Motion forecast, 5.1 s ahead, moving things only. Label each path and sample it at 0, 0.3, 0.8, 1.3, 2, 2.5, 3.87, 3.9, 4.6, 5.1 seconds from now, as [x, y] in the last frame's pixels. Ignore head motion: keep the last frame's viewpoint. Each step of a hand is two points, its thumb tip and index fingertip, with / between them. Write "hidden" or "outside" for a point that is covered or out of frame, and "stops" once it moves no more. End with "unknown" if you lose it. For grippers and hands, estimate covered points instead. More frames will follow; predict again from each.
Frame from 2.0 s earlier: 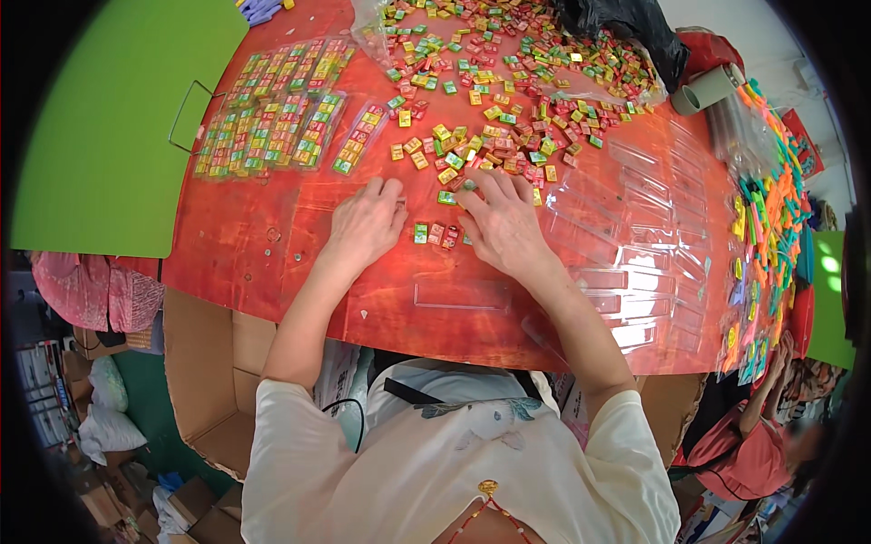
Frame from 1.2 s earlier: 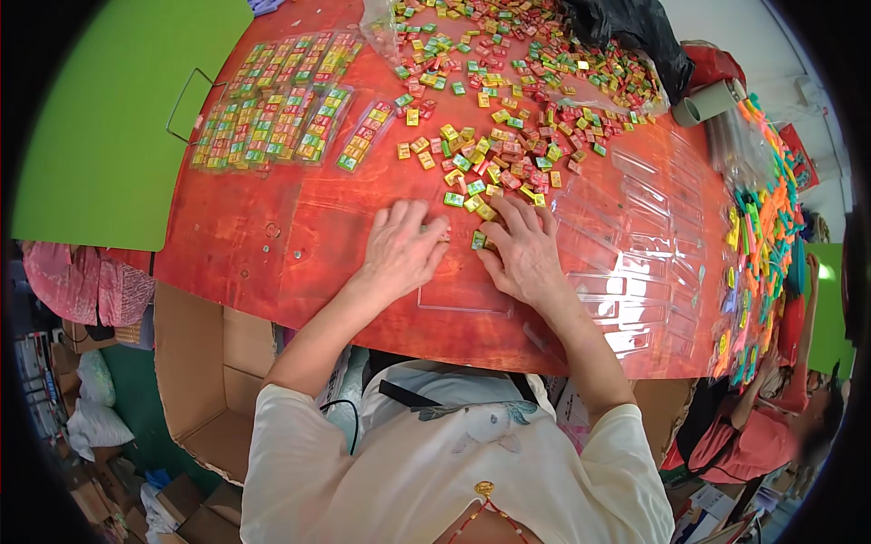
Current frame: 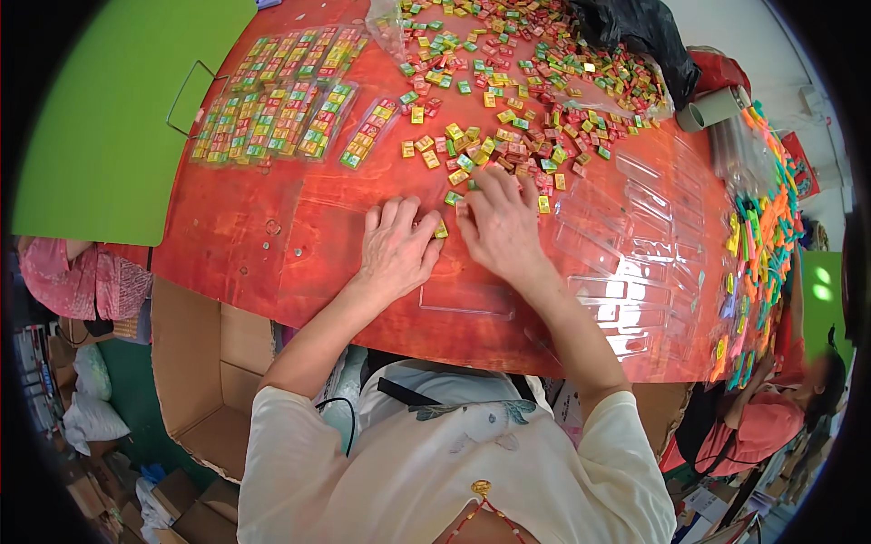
clear plastic blister tray: [467, 298] [467, 298] [467, 298] [467, 298] [467, 298] [458, 296] [432, 292] [431, 292] [418, 291] [417, 292]
row of small colorful blocks: [440, 230] [442, 230] [442, 226] [421, 236] [464, 305] [460, 306] [434, 299] [433, 298] [412, 297] [409, 298]
left hand: [435, 244]/[436, 218] [443, 242]/[439, 210] [441, 243]/[439, 203] [403, 256]/[407, 217] [440, 304]/[456, 279] [428, 313]/[433, 272] [421, 310]/[411, 261] [420, 309]/[409, 260] [417, 309]/[411, 270] [411, 292]/[404, 256]
right hand: [464, 215]/[471, 199] [477, 240]/[486, 213] [476, 224]/[479, 208] [455, 238]/[448, 219] [496, 308]/[496, 291] [500, 309]/[501, 292] [459, 303]/[456, 279] [450, 302]/[446, 277] [431, 294]/[428, 283] [431, 290]/[428, 272]

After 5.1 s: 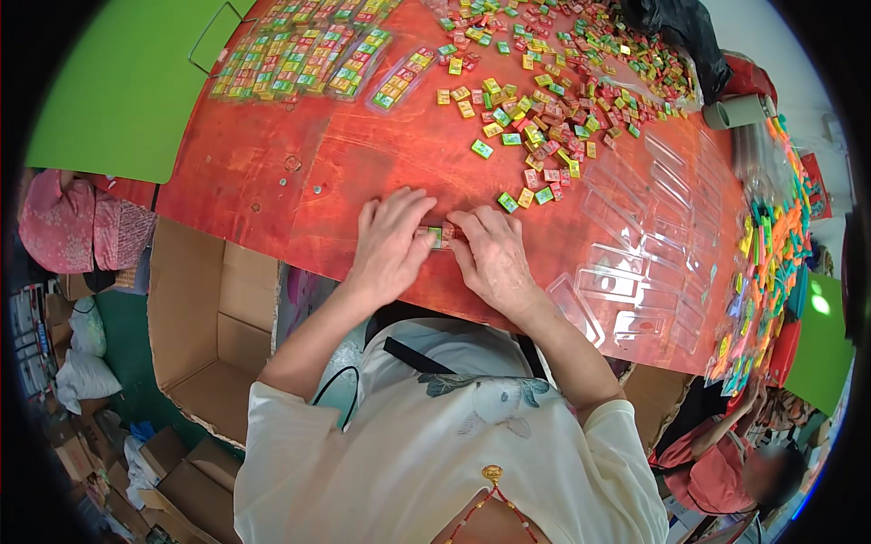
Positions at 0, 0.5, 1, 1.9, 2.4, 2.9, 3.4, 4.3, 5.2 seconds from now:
clear plastic blister tray: [442, 238] [443, 239] [444, 242] [466, 233] [381, 213] [215, 154] [224, 145] stops
row of small colorful blocks: [440, 238] [442, 239] [443, 242] [476, 233] [390, 207] [218, 139] [224, 145] stops
left hand: [432, 242]/[429, 203] [426, 221]/[427, 217] [425, 231]/[426, 218] [460, 257]/[473, 208] [382, 230]/[387, 195] [220, 159]/[211, 141] [469, 159]/[493, 124] [460, 203]/[457, 189] [440, 196]/[453, 167]
right hand: [454, 241]/[453, 222] [455, 247]/[450, 224] [444, 255]/[445, 230] [500, 217]/[497, 199] [511, 254]/[508, 238] [508, 258]/[508, 241] [525, 170]/[529, 138] [494, 216]/[503, 198] [488, 222]/[490, 197]

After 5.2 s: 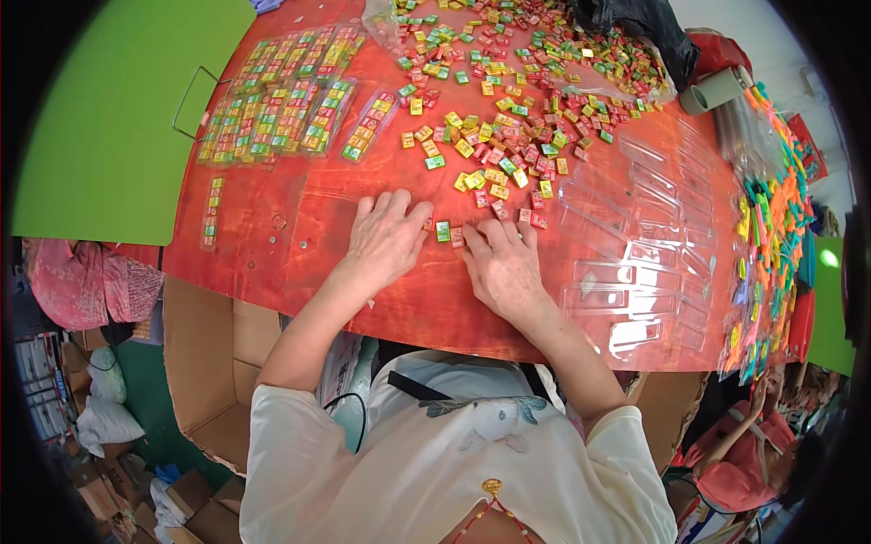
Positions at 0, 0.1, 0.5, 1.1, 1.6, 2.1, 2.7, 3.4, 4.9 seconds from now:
clear plastic blister tray: [556, 335] [556, 335] [556, 335] [556, 335] [556, 335] [556, 335] [556, 335] [564, 328] [467, 306]
row of small colorful blocks: [444, 231] [443, 232] [447, 230] [467, 236] [466, 236] [472, 236] [481, 233] [463, 235] [455, 238]
left hand: [420, 235]/[429, 205] [418, 248]/[428, 214] [451, 251]/[454, 222] [465, 253]/[463, 222] [461, 259]/[462, 213] [471, 256]/[469, 213] [479, 248]/[482, 211] [414, 270]/[426, 219] [424, 257]/[433, 225]
right hand: [468, 254]/[467, 230] [475, 261]/[477, 235] [481, 248]/[487, 232] [497, 246]/[500, 230] [505, 225]/[508, 211] [500, 214]/[488, 194] [513, 248]/[513, 225] [541, 316]/[549, 287] [476, 240]/[475, 224]

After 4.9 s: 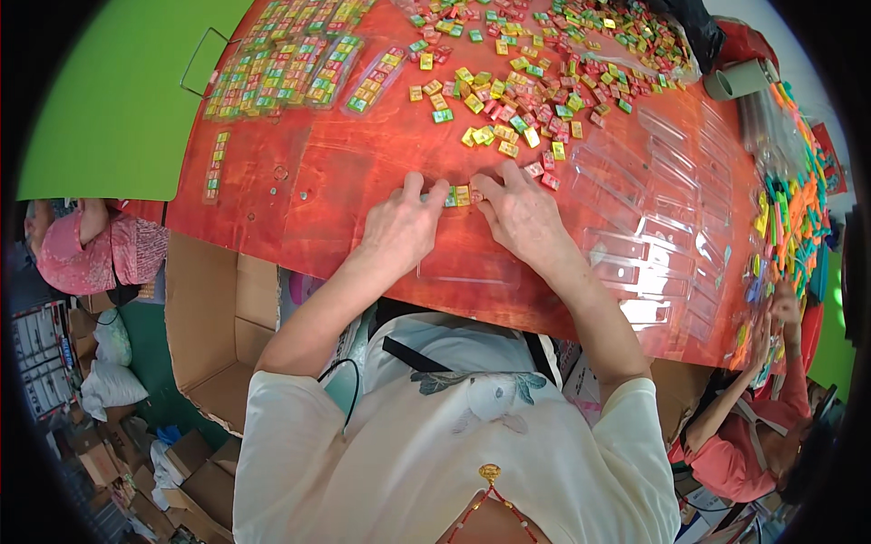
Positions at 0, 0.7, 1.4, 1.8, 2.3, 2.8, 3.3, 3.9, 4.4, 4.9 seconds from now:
clear plastic blister tray: [468, 268] [467, 269] [462, 268] [465, 267] [466, 264] [461, 264] [474, 253] [291, 182] [218, 162] [221, 165]
row of small colorful blocks: [460, 196] [467, 270] [452, 267] [464, 267] [451, 263] [446, 262] [481, 254] [295, 171] [221, 147] [221, 165]
left hand: [427, 215]/[438, 182] [429, 277]/[431, 229] [444, 291]/[445, 236] [431, 278]/[423, 224] [432, 273]/[431, 225] [432, 278]/[432, 228] [462, 284]/[478, 232] [300, 191]/[289, 168] [224, 166]/[211, 150] [345, 173]/[347, 136]
right hand: [482, 199]/[482, 184] [512, 287]/[514, 249] [458, 279]/[457, 250] [509, 254]/[509, 229] [461, 274]/[457, 245] [454, 276]/[448, 263] [531, 269]/[524, 253] [522, 272]/[517, 254] [517, 259]/[515, 240] [491, 148]/[490, 119]

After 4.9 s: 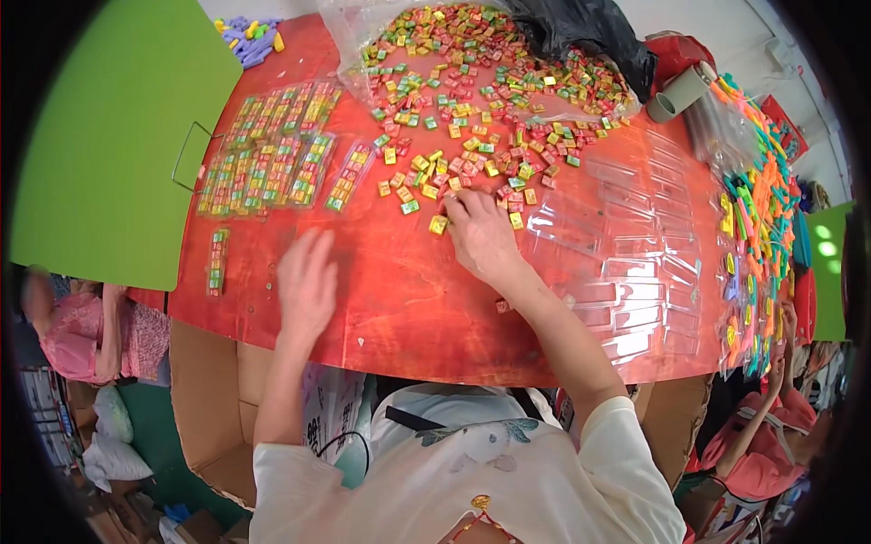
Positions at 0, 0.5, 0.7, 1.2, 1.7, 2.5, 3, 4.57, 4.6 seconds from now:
row of small colorful blocks: hidden [434, 276] [433, 279] [429, 306] [433, 279] [413, 283] [400, 313] [406, 297] [407, 297]
left hand: [329, 267]/[326, 234] [400, 270]/[402, 248] [405, 291]/[403, 275] [407, 323]/[403, 298] [413, 260]/[425, 237] [387, 266]/[394, 243] [388, 327]/[388, 303] [405, 313]/[398, 286] [406, 313]/[398, 286]
right hand: [454, 226]/[450, 200] [476, 286]/[472, 269] [477, 298]/[479, 285] [475, 308]/[478, 287] [461, 261]/[459, 244] [438, 274]/[434, 261] [429, 316]/[425, 299] [444, 289]/[444, 269] [444, 288]/[443, 268]

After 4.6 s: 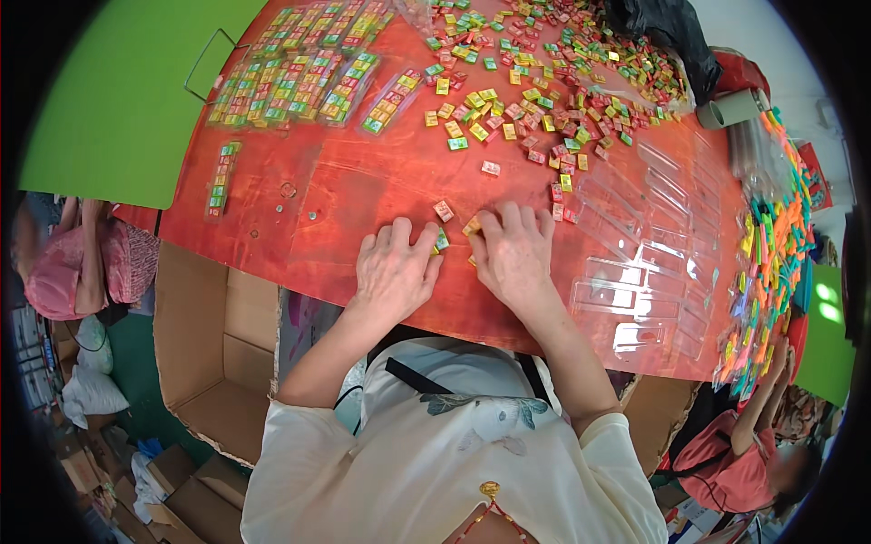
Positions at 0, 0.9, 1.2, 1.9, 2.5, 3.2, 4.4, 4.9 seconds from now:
left hand: [432, 258]/[430, 227] [441, 262]/[445, 233] [437, 262]/[442, 232] [436, 261]/[437, 233] [455, 251]/[452, 218] [458, 252]/[463, 223] [453, 253]/[455, 227] [374, 271]/[369, 224]
right hand: [478, 238]/[482, 216] [488, 251]/[480, 225] [464, 231]/[451, 203] [499, 241]/[490, 210] [473, 242]/[471, 218] [500, 257]/[505, 223] [503, 251]/[502, 231] [592, 279]/[595, 255]

